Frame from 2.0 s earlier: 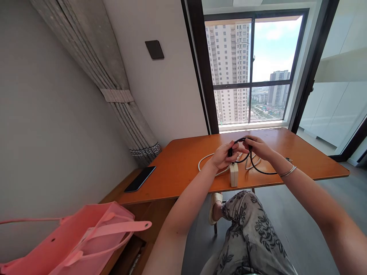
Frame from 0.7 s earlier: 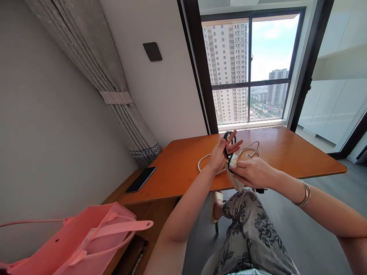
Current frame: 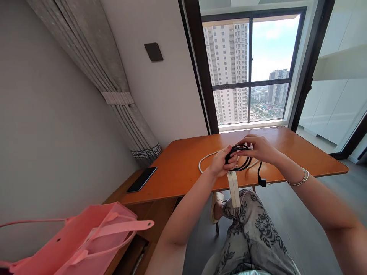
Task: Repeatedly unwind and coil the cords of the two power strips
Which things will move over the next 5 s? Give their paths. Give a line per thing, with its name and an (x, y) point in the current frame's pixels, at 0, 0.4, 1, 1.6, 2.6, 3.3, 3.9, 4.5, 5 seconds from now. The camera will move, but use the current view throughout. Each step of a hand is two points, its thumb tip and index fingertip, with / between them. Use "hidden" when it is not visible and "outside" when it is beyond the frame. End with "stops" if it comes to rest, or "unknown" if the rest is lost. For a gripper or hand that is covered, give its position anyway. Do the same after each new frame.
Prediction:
cream power strip with black cord: (234, 189) (237, 184) (238, 191) (239, 184) (238, 196) (242, 196) (240, 194) (241, 186) (245, 192)
left hand: (234, 142)/(231, 155) (234, 141)/(233, 154) (233, 145)/(229, 157) (222, 139)/(223, 152) (243, 152)/(242, 167) (235, 144)/(233, 157) (237, 145)/(237, 156) (210, 140)/(217, 147) (219, 141)/(223, 151)
right hand: (237, 153)/(236, 148) (243, 148)/(241, 153) (248, 150)/(247, 154) (240, 165)/(237, 164) (237, 161)/(247, 156) (245, 160)/(240, 147) (250, 148)/(243, 152) (235, 206)/(243, 171) (243, 185)/(238, 186)

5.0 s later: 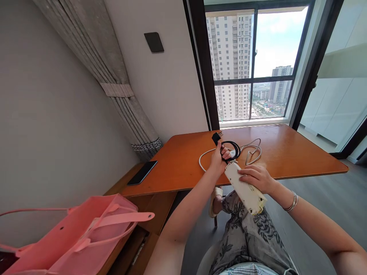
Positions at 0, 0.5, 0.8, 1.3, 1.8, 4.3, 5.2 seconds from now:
cream power strip with black cord: (245, 188) (247, 153) (247, 156) (250, 152) (249, 150) hidden (269, 133)
left hand: (220, 137)/(223, 148) (240, 149)/(245, 155) (240, 152)/(247, 157) (241, 156)/(242, 153) (242, 157)/(239, 154) (241, 173)/(244, 171) (241, 173)/(243, 172)
right hand: (243, 182)/(237, 182) (243, 144)/(242, 147) (246, 149)/(245, 149) (250, 144)/(252, 145) (252, 144)/(254, 145) unknown

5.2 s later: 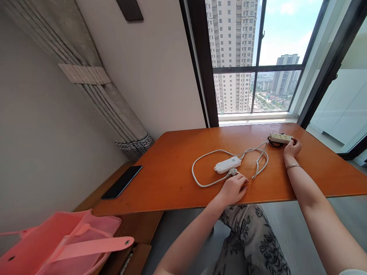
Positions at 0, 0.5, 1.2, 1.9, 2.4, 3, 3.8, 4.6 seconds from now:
white power strip with white cord: (228, 164) (228, 164) (228, 164) (227, 164) (228, 163) (236, 179) (241, 202) (236, 199)
left hand: (245, 187)/(248, 186) (245, 186)/(248, 185) (240, 182)/(242, 173) (215, 176)/(215, 176) (237, 169)/(234, 159) (243, 187)/(243, 170) (250, 208)/(252, 185) (240, 169)/(240, 167)
right hand: (292, 141)/(290, 139) (267, 146)/(264, 146) (261, 182)/(260, 181) (278, 175)/(278, 176) (255, 171)/(254, 163) (254, 167)/(250, 156) (288, 135)/(280, 143) (257, 180)/(255, 170)

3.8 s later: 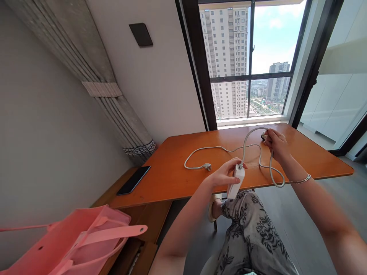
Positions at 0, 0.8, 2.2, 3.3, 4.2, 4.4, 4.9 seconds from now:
white power strip with white cord: (236, 181) (232, 181) (234, 183) (239, 219) (240, 205) (237, 190) (241, 201)
left hand: (241, 181)/(244, 169) (233, 152)/(234, 153) (242, 158)/(243, 144) (235, 164)/(233, 177) (215, 144)/(222, 160) (218, 150)/(224, 158) (248, 166)/(253, 162)
right hand: (268, 127)/(265, 135) (249, 166)/(248, 159) (246, 183)/(244, 182) (253, 159)/(247, 167) (240, 178)/(238, 183) (246, 185)/(241, 179) (243, 190)/(245, 185)

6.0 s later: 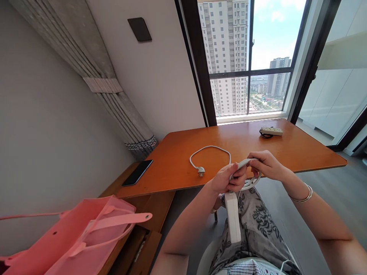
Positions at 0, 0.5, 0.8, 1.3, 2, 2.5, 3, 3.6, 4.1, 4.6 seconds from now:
white power strip with white cord: (233, 217) (233, 211) (231, 189) (232, 185) (230, 195) (233, 207) (234, 201) (240, 207) (236, 192) (232, 181)
left hand: (236, 163)/(235, 176) (213, 141)/(218, 160) (193, 135)/(209, 148) (217, 145)/(226, 152) (242, 160)/(249, 166) (229, 159)/(230, 167) (224, 152)/(224, 160) (225, 153)/(227, 162) (204, 144)/(216, 151) (235, 160)/(234, 151)
right hand: (247, 161)/(249, 169) (241, 161)/(238, 162) (242, 169)/(237, 163) (241, 172)/(234, 167) (244, 172)/(240, 159) (247, 150)/(240, 151) (248, 144)/(242, 153) (251, 148)/(242, 158) (245, 165)/(243, 159) (244, 169)/(234, 165)

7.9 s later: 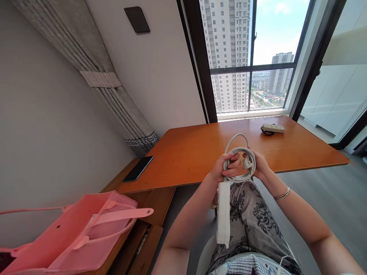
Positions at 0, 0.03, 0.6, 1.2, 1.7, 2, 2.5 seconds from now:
white power strip with white cord: (224, 214) (224, 214) (235, 197) (230, 187) (230, 197) (232, 202) (234, 201)
left hand: (235, 154)/(230, 161) (235, 154)/(230, 161) (246, 163)/(239, 164) (238, 156)/(228, 156) (228, 157)/(223, 156) (229, 159)/(225, 159) (229, 156)/(226, 159)
right hand: (246, 146)/(245, 154) (245, 146)/(244, 155) (240, 156)/(242, 156) (242, 166)/(240, 156) (241, 165)/(238, 153) (239, 160)/(238, 150) (244, 161)/(244, 143)

